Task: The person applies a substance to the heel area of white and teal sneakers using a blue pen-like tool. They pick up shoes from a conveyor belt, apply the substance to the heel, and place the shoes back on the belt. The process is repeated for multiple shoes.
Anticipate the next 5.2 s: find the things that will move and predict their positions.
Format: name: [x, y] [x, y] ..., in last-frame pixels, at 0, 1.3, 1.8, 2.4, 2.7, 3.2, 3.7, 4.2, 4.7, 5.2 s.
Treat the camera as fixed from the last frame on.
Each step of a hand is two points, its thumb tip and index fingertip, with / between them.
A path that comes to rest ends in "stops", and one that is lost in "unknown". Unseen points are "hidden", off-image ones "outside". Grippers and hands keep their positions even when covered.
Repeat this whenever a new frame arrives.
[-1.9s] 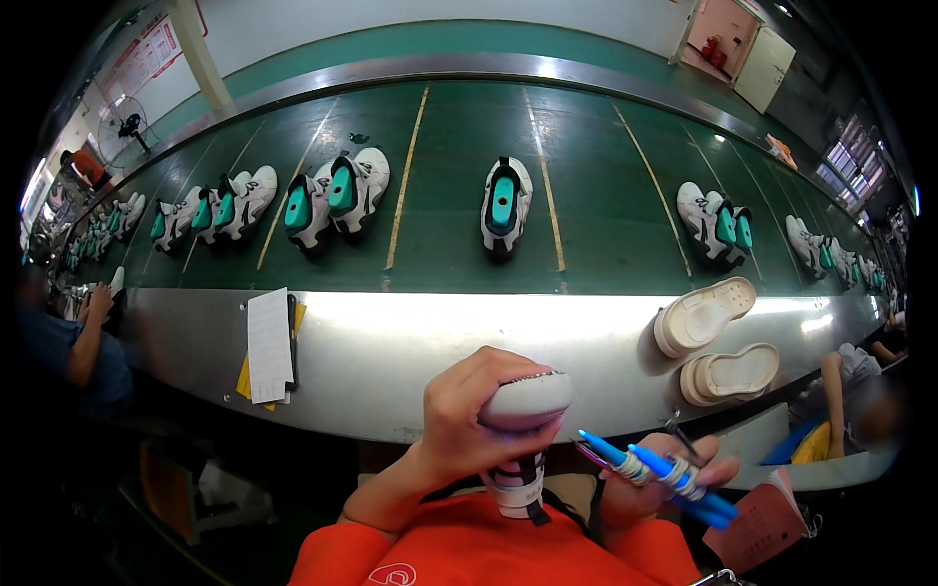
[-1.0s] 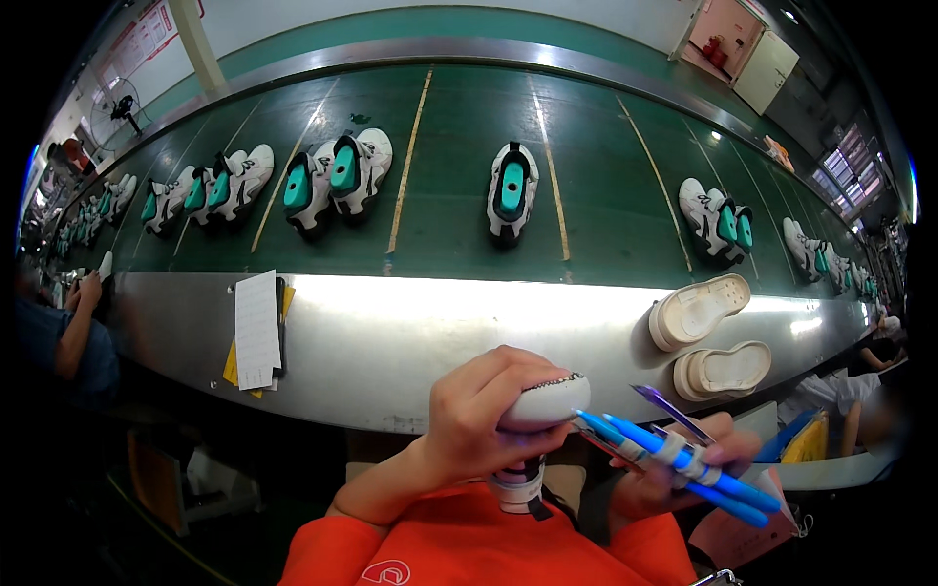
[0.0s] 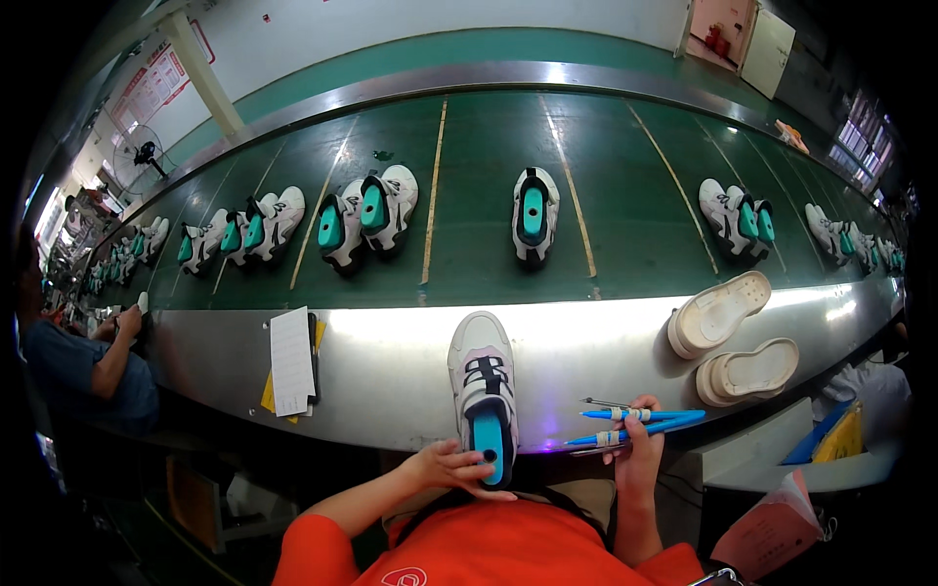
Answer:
bundle of blue pens and metal tools: [633, 425] [604, 502] [592, 501] [536, 367] [673, 348] [610, 401] [590, 399] [583, 395] [574, 405] [573, 397]
white sneaker with teal insert: [484, 398] [470, 409] [467, 403] [452, 348] [443, 363] [481, 332] [482, 216] stops
white sneaker with teal insert: [387, 209] [387, 209] [387, 209] [387, 209] [387, 209] [387, 209] [387, 209] [389, 204] [392, 363] [412, 367]
left hand: [495, 473]/[515, 495] [504, 475]/[486, 392] [493, 466]/[475, 368] [478, 404]/[437, 277] [468, 426]/[432, 307] [483, 435]/[501, 411] [494, 288]/[481, 237] [399, 230]/[369, 217] [397, 421]/[345, 367] [406, 298]/[404, 292]
right hand: [632, 415]/[637, 404] [618, 516]/[613, 477] [563, 509]/[571, 466] [479, 374]/[494, 356] [703, 302]/[682, 316] [627, 371]/[612, 381] [606, 372]/[593, 382] [600, 372]/[585, 378] [596, 378]/[576, 384] [599, 368]/[578, 372]

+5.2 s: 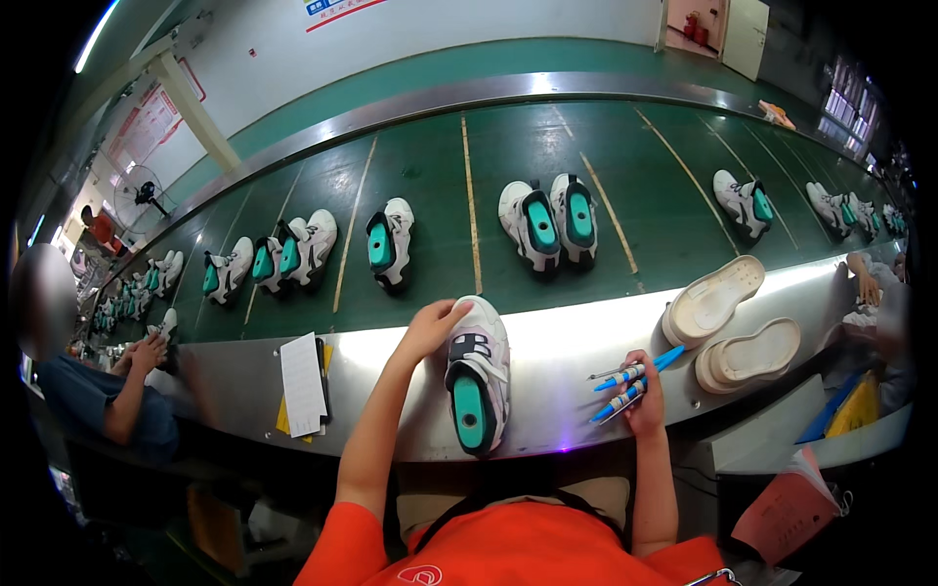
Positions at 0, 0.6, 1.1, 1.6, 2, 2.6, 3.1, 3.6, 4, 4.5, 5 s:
bundle of blue pens and metal tools: [632, 385] [639, 387] [587, 472] [585, 481] [571, 479] [616, 487] [590, 440] [572, 439] [563, 482] [511, 506] [496, 506]
white sneaker with teal insert: [478, 375] [458, 433] [466, 426] [457, 428] [451, 425] [463, 419] [458, 393] [436, 400] [381, 406] [381, 412] [373, 410]
left hand: [467, 308]/[460, 304] [497, 433]/[485, 391] [512, 420]/[503, 375] [506, 423]/[497, 377] [499, 424]/[490, 375] [502, 415]/[490, 368] [441, 319]/[419, 300] [455, 480]/[461, 494] [429, 486]/[410, 397] [430, 489]/[410, 400] [420, 486]/[398, 396]
right hand: [652, 356]/[633, 363] [647, 380]/[649, 367] [552, 490]/[628, 474] [548, 497]/[628, 490] [538, 490]/[620, 487] [607, 492]/[657, 467] [590, 430]/[599, 412] [593, 411]/[571, 418] [581, 477]/[569, 461] [514, 520]/[516, 491] [497, 525]/[502, 494]

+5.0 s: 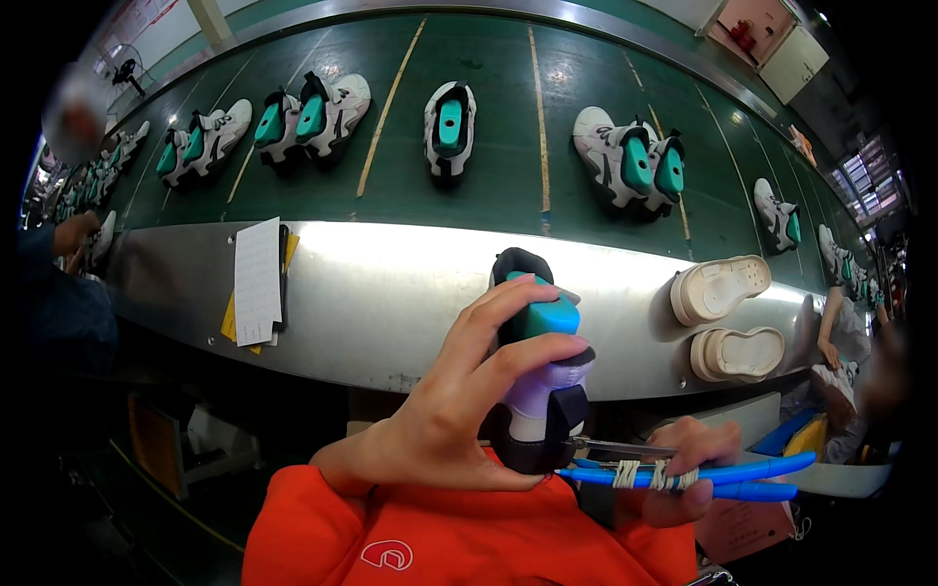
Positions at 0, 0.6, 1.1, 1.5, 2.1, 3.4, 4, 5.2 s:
bundle of blue pens and metal tools: [679, 476] [661, 478] [720, 368] [666, 273] [622, 355] [576, 389] [600, 388] [560, 482]
white sneaker with teal insert: [536, 363] [521, 360] [502, 320] [489, 265] [462, 397] [515, 144] stops
white sneaker with teal insert: [448, 132] [448, 132] [448, 132] [448, 132] [448, 132] [396, 231] [413, 290] [446, 377]
left hand: [552, 456]/[585, 345] [530, 454]/[560, 340] [521, 408]/[533, 249] [508, 357]/[497, 191] [465, 465]/[488, 414] [388, 277]/[370, 224] [417, 211]/[396, 207] [497, 384]/[487, 331]
right hand: [705, 496]/[666, 460] [688, 501]/[661, 457] [650, 393]/[632, 361] [574, 304]/[584, 285] [654, 322]/[637, 327] [594, 366]/[581, 368] [587, 378]/[616, 369] [538, 483]/[603, 511]

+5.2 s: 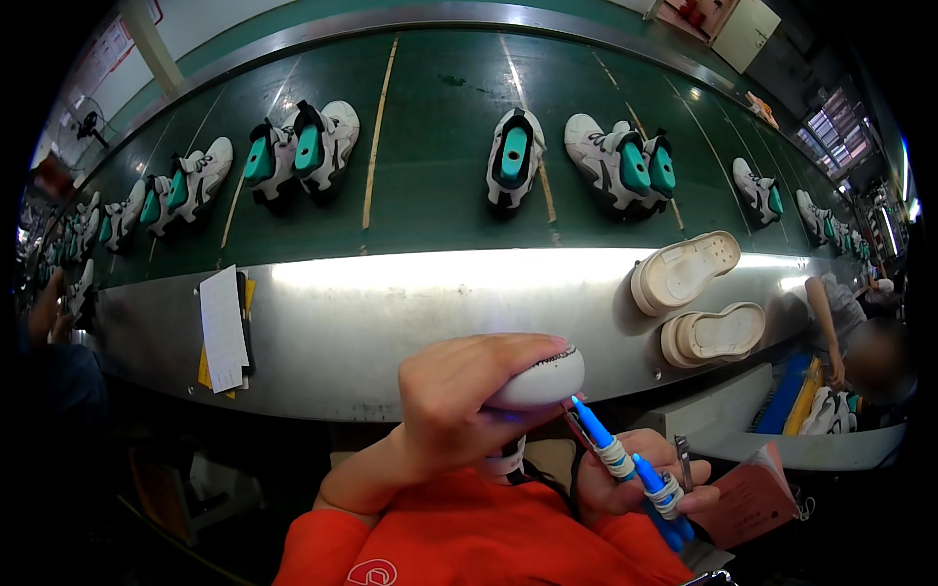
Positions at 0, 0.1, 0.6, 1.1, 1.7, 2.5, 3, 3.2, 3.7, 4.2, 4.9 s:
bundle of blue pens and metal tools: [638, 472] [637, 470] [661, 482] [633, 417] [595, 423] [562, 561] [543, 566] [531, 567] [502, 351] [648, 350] [549, 359]
white sneaker with teal insert: [525, 398] [520, 397] [509, 410] [420, 324] [416, 372] [390, 424] [394, 420] [390, 417] [410, 335] [396, 335] [431, 201]
left hand: [564, 395]/[557, 347] [562, 394]/[553, 346] [556, 412]/[547, 367] [435, 249]/[403, 234] [440, 465]/[456, 482] [446, 495]/[422, 404] [441, 502]/[419, 404] [433, 497]/[406, 395] [427, 434]/[390, 249] [407, 437]/[363, 269] [435, 332]/[446, 277]
right hand: [623, 477]/[679, 488] [626, 482]/[679, 486] [684, 463]/[726, 468] [635, 413]/[654, 389] [624, 402]/[590, 411] outside/[546, 533] outside/[528, 537] outside/[509, 539] [403, 368]/[418, 344] [678, 318]/[628, 315] [571, 328]/[549, 338]

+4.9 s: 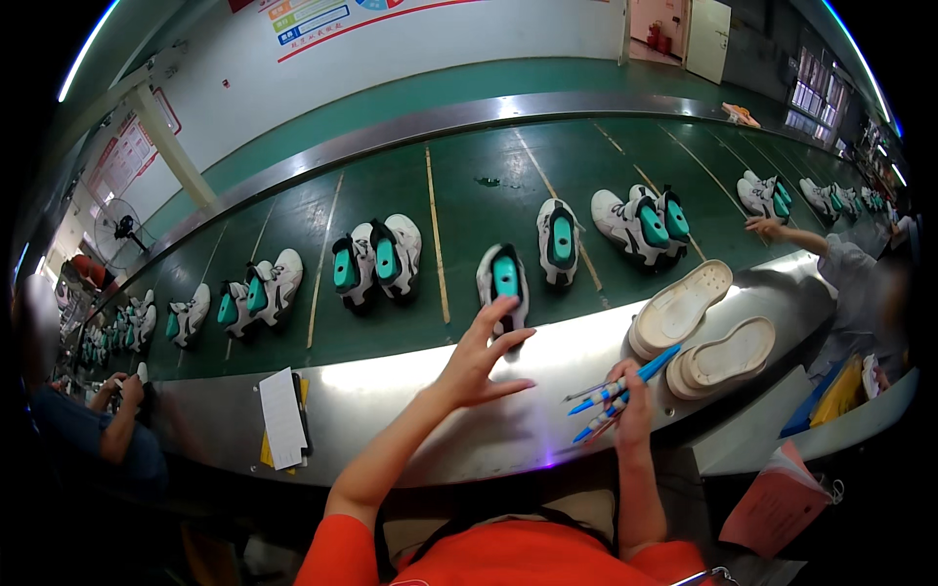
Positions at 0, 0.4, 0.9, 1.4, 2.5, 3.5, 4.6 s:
bundle of blue pens and metal tools: [619, 396] [594, 413] [586, 409] [579, 414] [568, 414] [560, 414] [457, 494]
white sneaker with teal insert: [503, 293] [493, 257] stops
white sneaker with teal insert: [396, 255] [396, 255] [397, 254] [394, 364] [391, 410] [399, 410] [386, 460]
left hand: [528, 392]/[532, 347] [608, 530]/[597, 550] [423, 279]/[375, 265] [398, 402]/[373, 373] outside [409, 359]/[395, 339] [408, 444]/[383, 408]
right hand: [630, 368]/[615, 380] [607, 389]/[595, 400] [603, 384]/[591, 395] [593, 390]/[582, 401] [583, 386]/[570, 395] [578, 387]/[560, 393] [433, 513]/[494, 504]

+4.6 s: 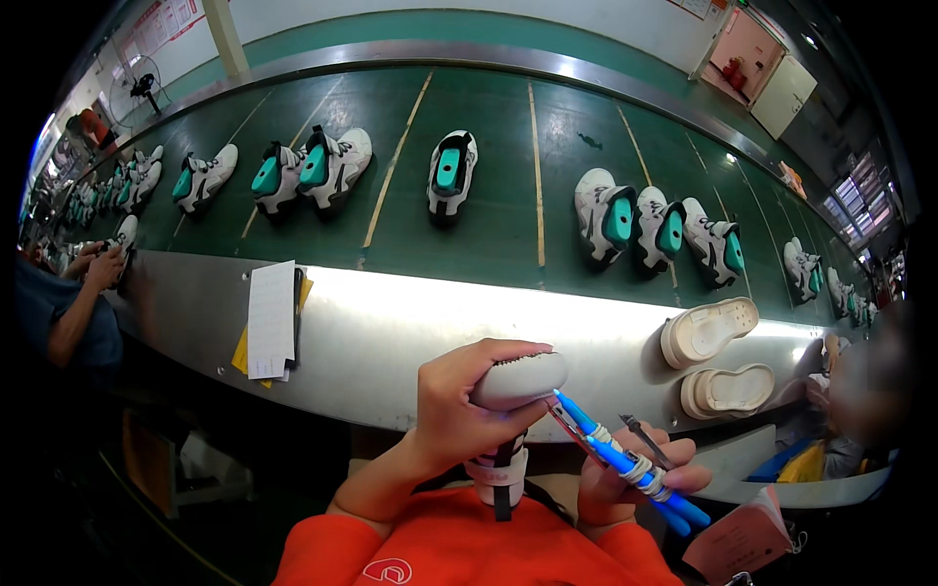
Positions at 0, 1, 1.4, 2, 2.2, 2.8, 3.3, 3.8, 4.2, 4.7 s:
bundle of blue pens and metal tools: [627, 461] [626, 462] [674, 455] [591, 427] [583, 421] [621, 481] [551, 500] [524, 482] [517, 371] [627, 385]
white sneaker with teal insert: [510, 413] [493, 416] [486, 393] [448, 384] [447, 386] [449, 382] [444, 379] [432, 368] [429, 326] [405, 378]
left hand: [546, 397]/[539, 352] [525, 403]/[526, 354] [525, 364]/[508, 313] [426, 388]/[399, 309] [449, 473]/[460, 478] [465, 462]/[472, 377] [453, 458]/[455, 368] [440, 444]/[439, 333] [442, 391]/[431, 247] [407, 451]/[410, 392]
right hand: [601, 482]/[660, 472] [610, 469]/[671, 459] [662, 451]/[716, 445] [620, 393]/[601, 404] [609, 388]/[589, 403] [656, 477]/[625, 454] [567, 513]/[573, 478] [508, 494]/[532, 452] [453, 371]/[494, 336] [662, 362]/[642, 363]

